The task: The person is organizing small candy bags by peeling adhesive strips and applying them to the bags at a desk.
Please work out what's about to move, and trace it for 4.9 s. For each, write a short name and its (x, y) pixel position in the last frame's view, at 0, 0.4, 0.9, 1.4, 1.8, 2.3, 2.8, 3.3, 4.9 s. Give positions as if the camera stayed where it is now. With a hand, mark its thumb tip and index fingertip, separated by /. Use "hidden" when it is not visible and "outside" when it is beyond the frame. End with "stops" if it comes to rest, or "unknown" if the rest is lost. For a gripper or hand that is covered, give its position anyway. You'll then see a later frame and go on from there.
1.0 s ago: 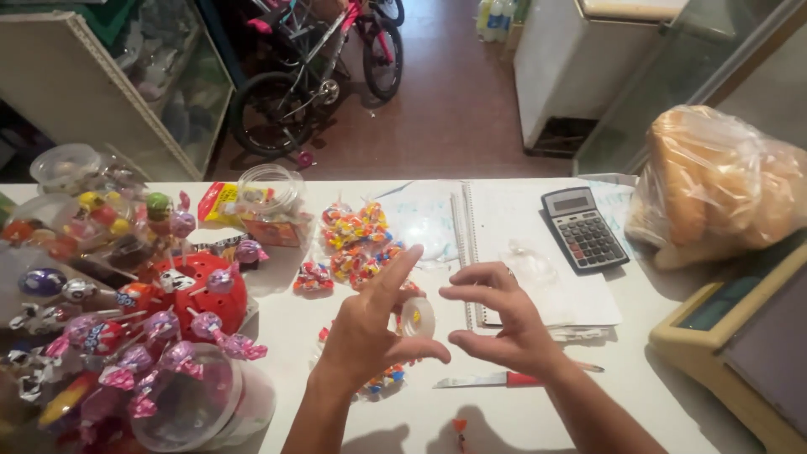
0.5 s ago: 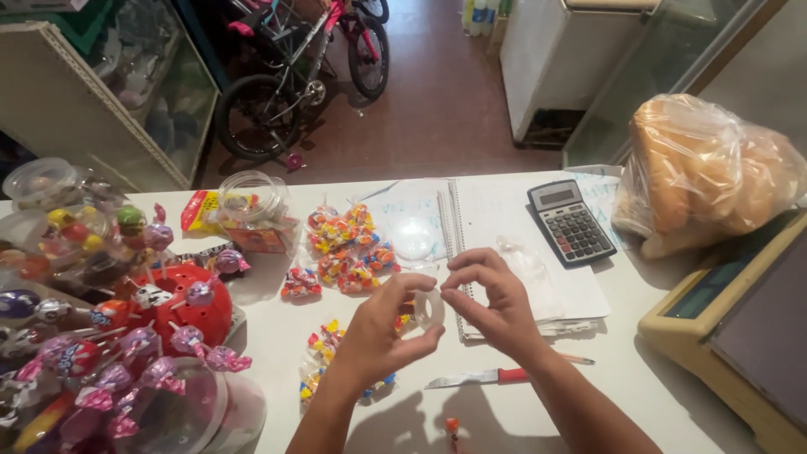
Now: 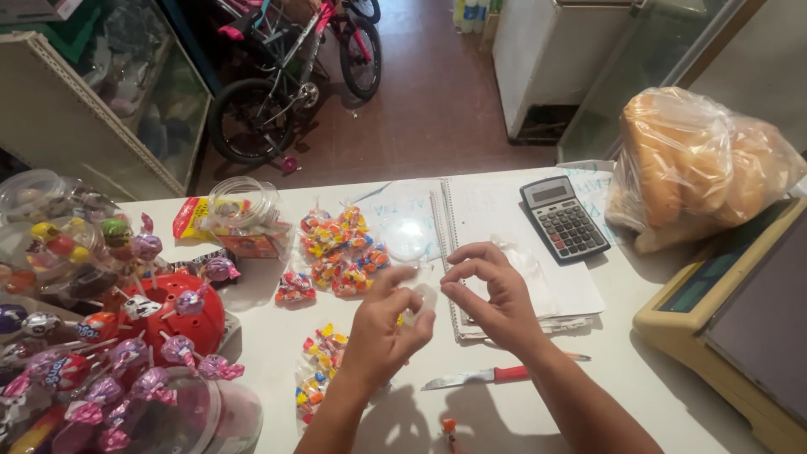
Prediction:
clear adhesive tape roll: (420, 303) (409, 309) (423, 321) (431, 331) (434, 340) (435, 344) (412, 318) (411, 314) hidden
red-handled knife: (490, 376) (490, 376) (490, 376) (490, 376) (490, 376) (490, 376) (486, 376) (483, 337) (475, 354)
left hand: (431, 316)/(418, 320) (430, 314)/(415, 294) (434, 326)/(436, 308) (447, 343)/(432, 312) (453, 357)/(453, 313) (454, 359)/(465, 309) (425, 335)/(422, 279) (422, 335)/(420, 279) (445, 353)/(457, 346)
right hand: (448, 285)/(445, 286) (457, 283)/(456, 282) (459, 281)/(458, 280) (473, 272)/(473, 274) (469, 274)/(469, 276) (468, 270)/(464, 268) (495, 399)/(489, 376) (495, 349)/(484, 349) (478, 340)/(485, 382)

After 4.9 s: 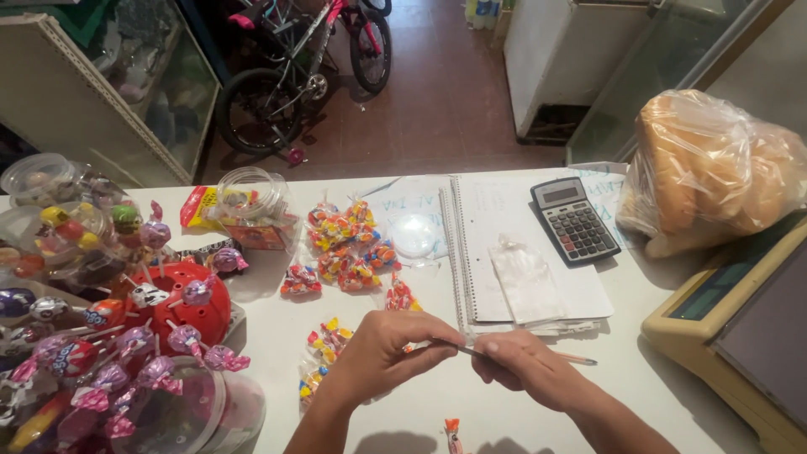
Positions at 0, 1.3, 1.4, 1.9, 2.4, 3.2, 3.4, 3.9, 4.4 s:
clear adhesive tape roll: hidden hidden (423, 316) (440, 325) (473, 353) (566, 314) stops
red-handled knife: (482, 354) (597, 330) (546, 351) (520, 369) (531, 368) stops
small bag of red and orange candies: (402, 300) (402, 300) (402, 300) (402, 300) (402, 300) (402, 300) (397, 290) (386, 219) (393, 252)
left hand: (454, 352)/(466, 346) (435, 317)/(445, 306) (440, 324)/(449, 295) (459, 347)/(439, 270) (481, 372)/(448, 298) (366, 265)/(346, 226) (370, 275)/(352, 235) (381, 266)/(355, 215) (384, 258)/(358, 210)
right hand: (486, 340)/(491, 383) (617, 365)/(597, 343) (545, 363)/(543, 368) (509, 371)/(496, 346) (465, 381)/(471, 336) (411, 287)/(416, 277) (392, 276)/(401, 280) (398, 257)/(400, 260) (415, 254)/(403, 244)

